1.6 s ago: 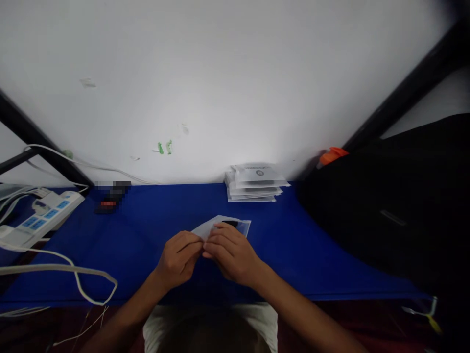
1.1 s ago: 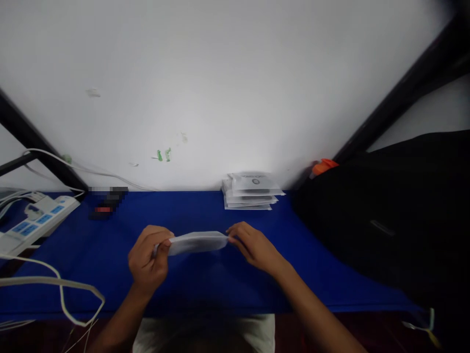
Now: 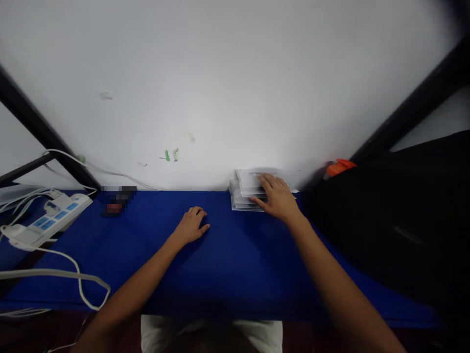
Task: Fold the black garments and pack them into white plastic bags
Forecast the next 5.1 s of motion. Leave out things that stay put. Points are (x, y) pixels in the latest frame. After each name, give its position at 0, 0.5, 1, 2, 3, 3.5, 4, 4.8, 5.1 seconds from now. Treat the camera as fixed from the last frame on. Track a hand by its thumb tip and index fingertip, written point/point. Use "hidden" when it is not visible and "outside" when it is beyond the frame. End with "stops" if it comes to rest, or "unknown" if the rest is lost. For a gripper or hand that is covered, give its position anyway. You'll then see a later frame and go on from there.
white plastic zip bag with logo: (261, 181) (265, 179) (265, 179) (265, 179) (265, 179) (265, 179) (265, 179) (261, 179) (241, 189)
left hand: (208, 225)/(208, 215) (208, 226)/(209, 213) (211, 228)/(210, 213) (211, 228)/(210, 213) (211, 228)/(210, 214) (211, 228)/(210, 213) (211, 228)/(210, 213) (211, 226)/(209, 212) (183, 199)/(183, 193)
right hand: (250, 197)/(255, 177) (223, 236)/(219, 219) (221, 237)/(220, 218) unknown

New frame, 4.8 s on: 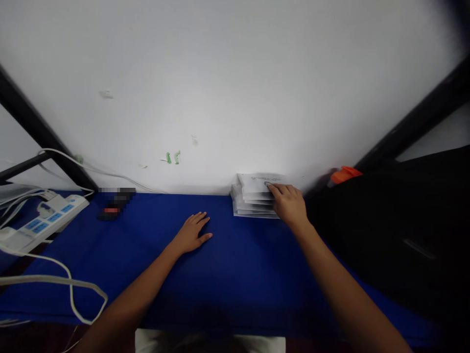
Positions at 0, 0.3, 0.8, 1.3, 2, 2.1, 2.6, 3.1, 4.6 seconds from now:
white plastic zip bag with logo: (264, 184) (244, 195) (206, 225) (198, 219) (212, 215) (212, 214) (207, 218) (204, 212) (206, 206)
black garment: hidden hidden hidden hidden hidden hidden hidden (202, 223) (220, 253)
left hand: (212, 233)/(209, 217) (183, 204)/(183, 197) (205, 246)/(212, 227) (215, 238)/(220, 232) (182, 209)/(184, 210) (180, 208)/(181, 210) (194, 222)/(197, 222) (192, 222)/(199, 213) (186, 245)/(185, 238)
right hand: (277, 197)/(267, 185) (252, 210)/(240, 200) (218, 239)/(210, 232) (221, 237)/(219, 238) (242, 219)/(238, 221) (243, 219)/(239, 221) (235, 226)/(227, 223) (205, 229)/(199, 215) (260, 254)/(242, 251)

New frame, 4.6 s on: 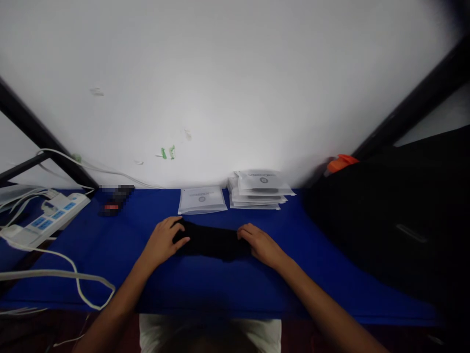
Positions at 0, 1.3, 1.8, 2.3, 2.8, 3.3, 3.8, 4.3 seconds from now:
white plastic zip bag with logo: (264, 181) (264, 181) (264, 181) (262, 182) (212, 235) (199, 235) (219, 240) (224, 235)
black garment: (211, 241) (211, 238) (203, 260) stops
left hand: (184, 236)/(183, 230) (189, 238)/(190, 232) (186, 265)/(187, 261) (187, 266)/(186, 236) (193, 249)/(199, 252) (229, 259)/(232, 260) (187, 254)/(188, 255) (208, 239)/(210, 241)
right hand: (256, 243)/(239, 241) (239, 242)/(236, 240) (264, 214)/(261, 207) (266, 192)/(262, 188) (224, 247)/(216, 242) (235, 255)/(227, 255) (260, 251)/(251, 255) (224, 264)/(208, 246)

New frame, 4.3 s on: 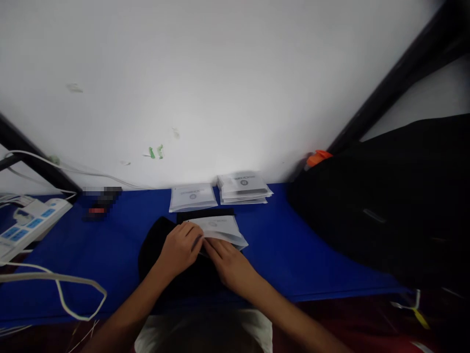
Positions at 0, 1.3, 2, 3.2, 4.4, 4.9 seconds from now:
white plastic zip bag with logo: (216, 231) (197, 197) (194, 195) stops
black garment: hidden (216, 241) (205, 235) (199, 232) (199, 248) (206, 257)
left hand: (200, 236)/(203, 238) (211, 228)/(209, 206) (180, 243)/(176, 240) (180, 219)/(181, 217) (185, 275)/(173, 239) (192, 272)/(181, 237)
right hand: (217, 259)/(200, 244) (228, 254)/(214, 257) (250, 239)/(238, 242) (230, 211)/(227, 205) (216, 274)/(214, 243) (252, 195)/(245, 182)

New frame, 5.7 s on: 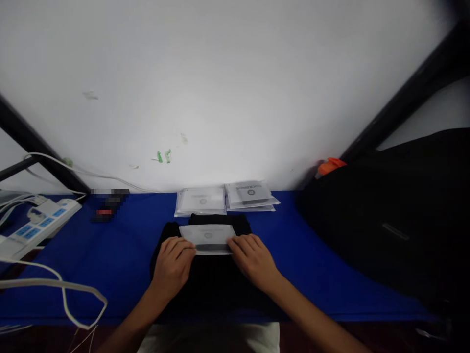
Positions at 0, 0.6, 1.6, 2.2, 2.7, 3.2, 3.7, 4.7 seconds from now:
white plastic zip bag with logo: (208, 239) (199, 239) (215, 239) (212, 249) (201, 201) stops
black garment: hidden hidden hidden (220, 290) (208, 252) (212, 250) (207, 254) (213, 251)
left hand: (190, 249)/(197, 252) (216, 251)/(219, 257) (206, 245)/(207, 248) (190, 259)/(212, 248) (212, 229)/(212, 206) (190, 257)/(198, 220) (162, 234)/(162, 223) (190, 238)/(190, 242)
right hand: (233, 249)/(223, 243) (237, 255)/(227, 252) (218, 263)/(203, 248) (240, 313)/(220, 294) (245, 269)/(216, 261) (254, 265)/(231, 258) (265, 254)/(249, 254) (247, 251)/(242, 239)

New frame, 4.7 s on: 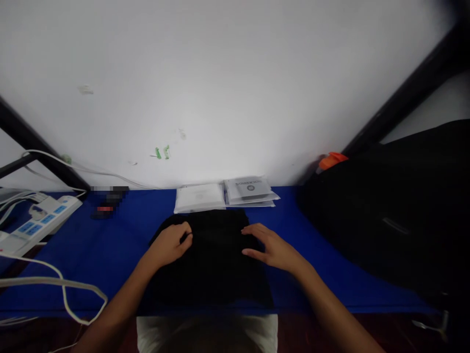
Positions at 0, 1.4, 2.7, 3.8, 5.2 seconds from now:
white plastic zip bag with logo: (250, 188) (250, 188) (211, 235) (204, 232) (217, 233)
black garment: (213, 247) (211, 253) (208, 276) stops
left hand: (190, 234)/(190, 238) (187, 262)/(185, 253) (196, 256)/(197, 241) (209, 247)/(214, 247) (208, 240)/(210, 241)
right hand: (247, 246)/(241, 235) (248, 242)/(244, 241) (235, 250)/(225, 236) (241, 245)/(232, 248) (216, 248)/(208, 239)

